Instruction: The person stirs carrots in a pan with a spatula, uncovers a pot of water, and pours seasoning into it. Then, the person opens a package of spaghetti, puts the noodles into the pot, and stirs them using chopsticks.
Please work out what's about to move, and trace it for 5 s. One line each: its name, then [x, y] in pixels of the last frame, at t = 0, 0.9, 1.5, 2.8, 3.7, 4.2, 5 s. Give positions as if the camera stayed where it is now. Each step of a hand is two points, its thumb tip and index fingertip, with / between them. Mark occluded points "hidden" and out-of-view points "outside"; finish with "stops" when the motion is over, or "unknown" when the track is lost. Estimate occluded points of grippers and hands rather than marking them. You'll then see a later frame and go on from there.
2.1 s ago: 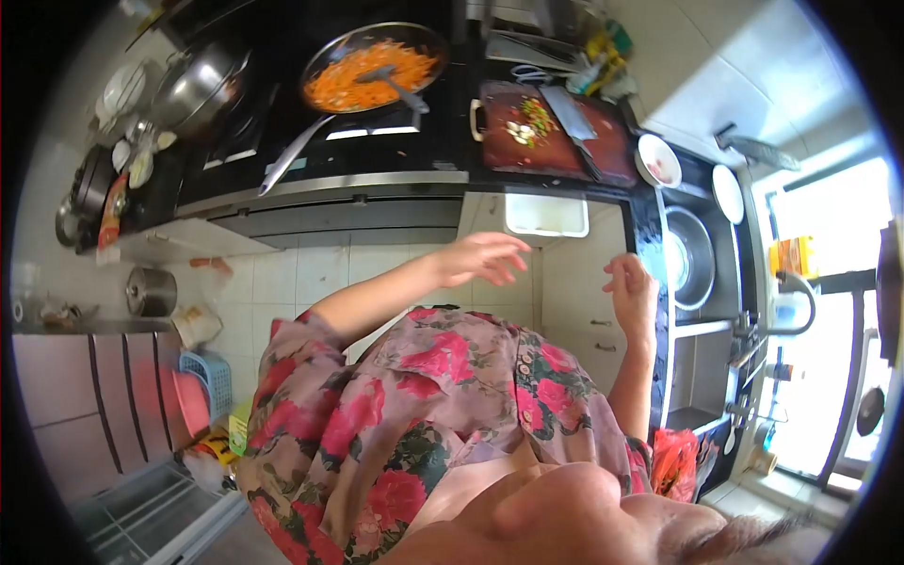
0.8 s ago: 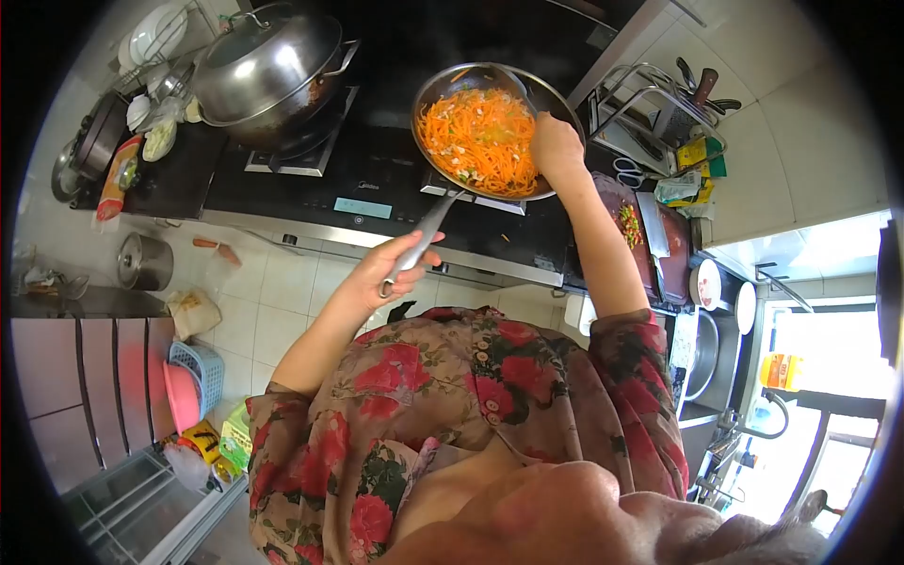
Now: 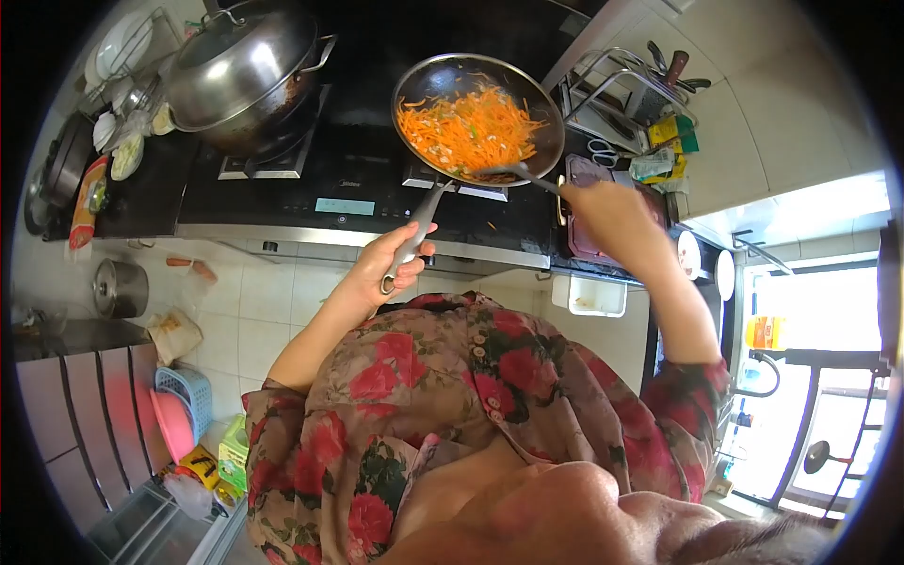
gray spatula: [525, 174] [581, 126] [502, 142] [465, 123] [553, 124] [518, 124] [496, 149]
right hand: [584, 206]/[571, 193] [623, 142]/[619, 142] [549, 187]/[549, 178] [519, 127]/[526, 127] [601, 142]/[601, 142] [549, 153]/[550, 148] [579, 183]/[573, 170]

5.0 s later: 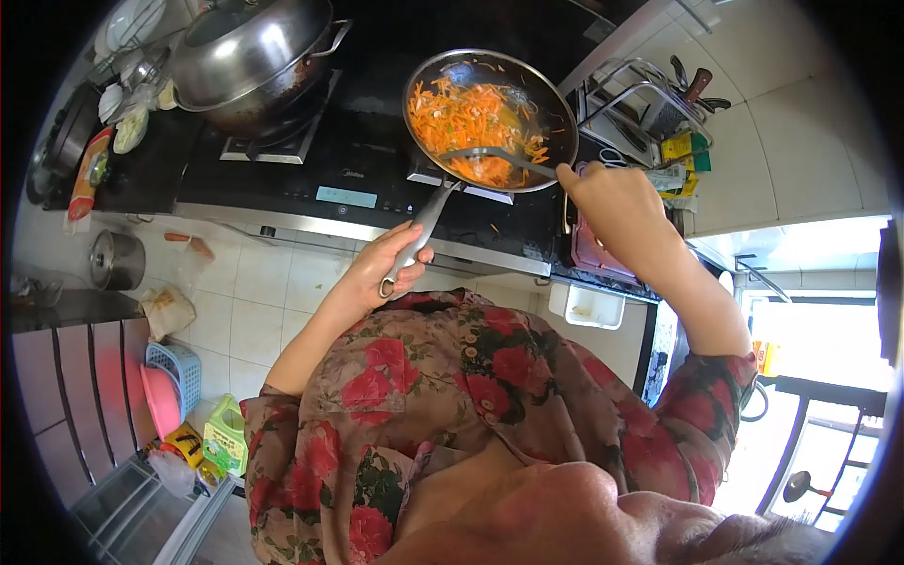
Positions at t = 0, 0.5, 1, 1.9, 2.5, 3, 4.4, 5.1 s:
frying pan with gray handle: [490, 120] [490, 122] [501, 124] [493, 119] [511, 122] [511, 124] [484, 117] [494, 119]
gray spatula: [508, 157] [536, 122] [520, 156] [479, 108] [554, 135] [561, 134] [482, 128] [581, 134]
left hand: [418, 228]/[420, 234] [416, 227]/[418, 236] [420, 228]/[424, 234] [415, 225]/[420, 230] [397, 217]/[416, 228] [397, 211]/[417, 218] stops
right hand: [591, 199]/[587, 186] [558, 130]/[558, 130] [569, 189]/[566, 189] [526, 141]/[525, 137] [603, 168]/[593, 152] [608, 156]/[606, 153] [544, 159]/[537, 151] [626, 172]/[625, 169]

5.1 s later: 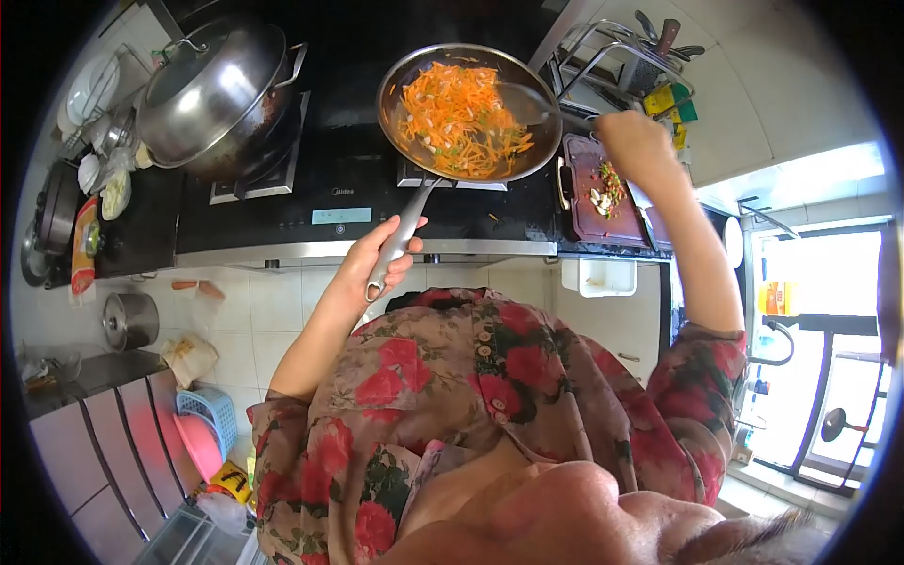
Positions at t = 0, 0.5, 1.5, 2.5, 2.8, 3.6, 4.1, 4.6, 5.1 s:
gray spatula: [559, 110] [505, 123] [477, 151] [504, 116] [527, 166] [464, 82] [509, 131] [517, 143] [498, 137]
right hand: [612, 140]/[610, 137] [537, 155]/[539, 147] [531, 191]/[528, 188] [561, 149]/[557, 147] [583, 181]/[581, 180] [515, 111]/[517, 111] [558, 166]/[548, 145] [539, 188]/[532, 163] [525, 187]/[522, 165]

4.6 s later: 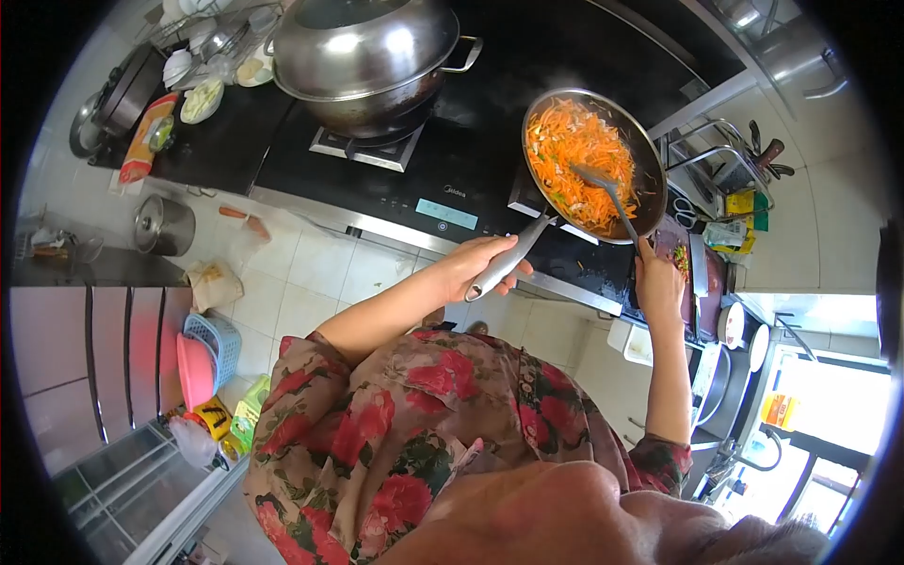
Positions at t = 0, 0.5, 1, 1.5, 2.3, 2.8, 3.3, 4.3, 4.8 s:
domed steel pot lid: [364, 42] [364, 42] [352, 36] [373, 34] outside outside outside [739, 430] [684, 449]
left hand: [511, 236]/[525, 252] [439, 272]/[448, 282] [321, 210]/[327, 231] [272, 192]/[276, 208] [278, 200]/[283, 216] [277, 200]/[282, 216] [277, 198]/[282, 213] [641, 460]/[633, 464] [668, 464]/[663, 454]
right hand: [642, 261]/[643, 237] [644, 263]/[647, 242] outside outside outside outside outside [780, 438]/[780, 430] [707, 461]/[703, 461]

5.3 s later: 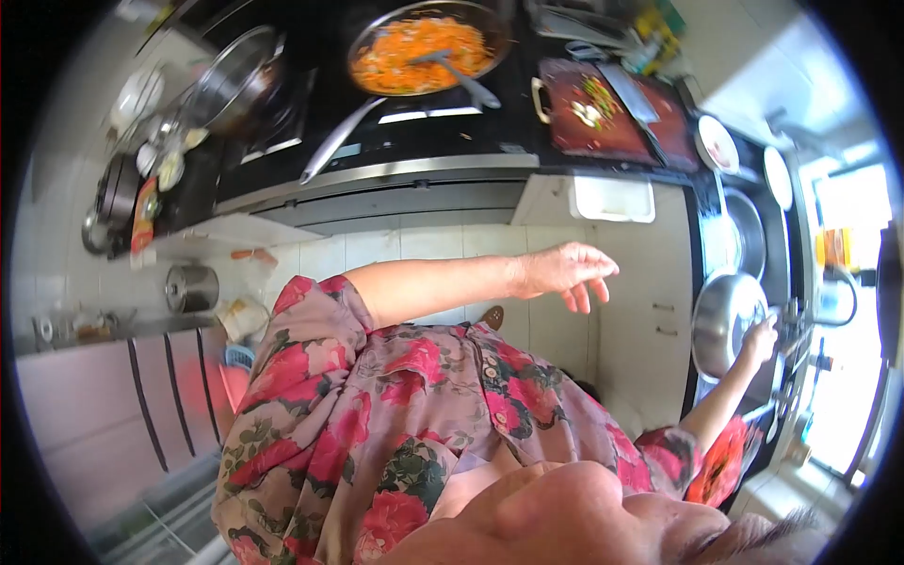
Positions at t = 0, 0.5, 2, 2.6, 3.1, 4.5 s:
small metal peeler: hidden hidden [164, 229] [161, 207] [153, 239] [368, 332]
left hand: [631, 275]/[632, 282] [304, 232]/[317, 244] [145, 259]/[131, 250] [147, 250]/[142, 236] [154, 240]/[154, 230] [359, 318]/[357, 320]
right hand: [765, 318]/[768, 321] [334, 257]/[344, 255] [158, 215]/[165, 221] [153, 206]/[165, 204] [154, 241]/[160, 241] [369, 339]/[373, 331]

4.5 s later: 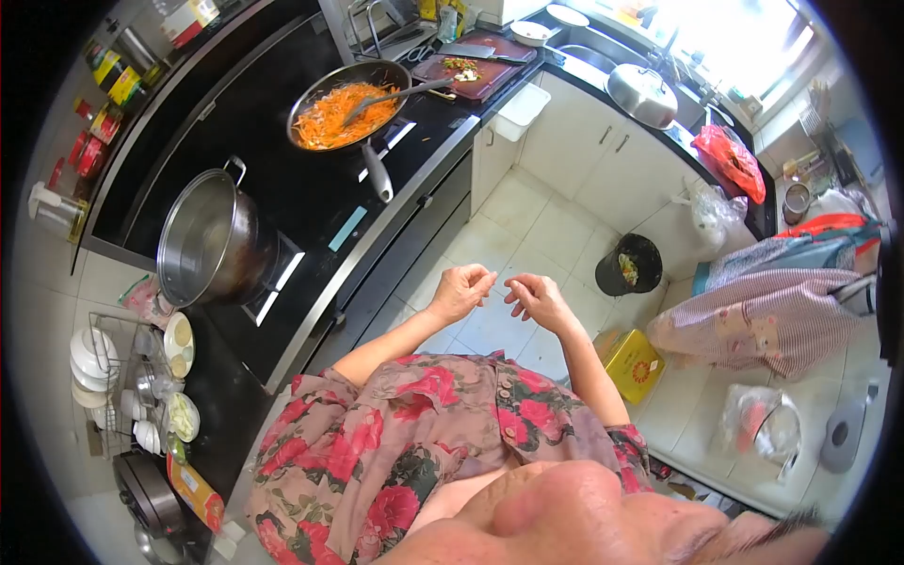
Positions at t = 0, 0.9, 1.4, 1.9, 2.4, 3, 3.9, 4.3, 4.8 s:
white and green seasoning bag: [449, 23] [449, 23] [449, 23] [449, 23] [454, 4] [486, 82] [187, 154] [159, 177] [163, 193]
small metal peeler: [506, 287] [503, 43] hidden hidden hidden hidden hidden hidden hidden
left hand: [493, 277]/[490, 287] [486, 127]/[486, 135] [493, 98]/[494, 104] [495, 97]/[495, 103] [488, 95]/[487, 101] [490, 109]/[484, 107] [224, 157]/[226, 151] [182, 197]/[193, 185] [173, 203]/[181, 189]
right hand: [513, 285]/[506, 286] [507, 42]/[505, 50] [470, 18]/[476, 21] [470, 18]/[477, 25] [460, 5]/[460, 8] [498, 59]/[479, 70] [210, 121]/[213, 136] [171, 157]/[177, 159] [167, 159]/[178, 160]

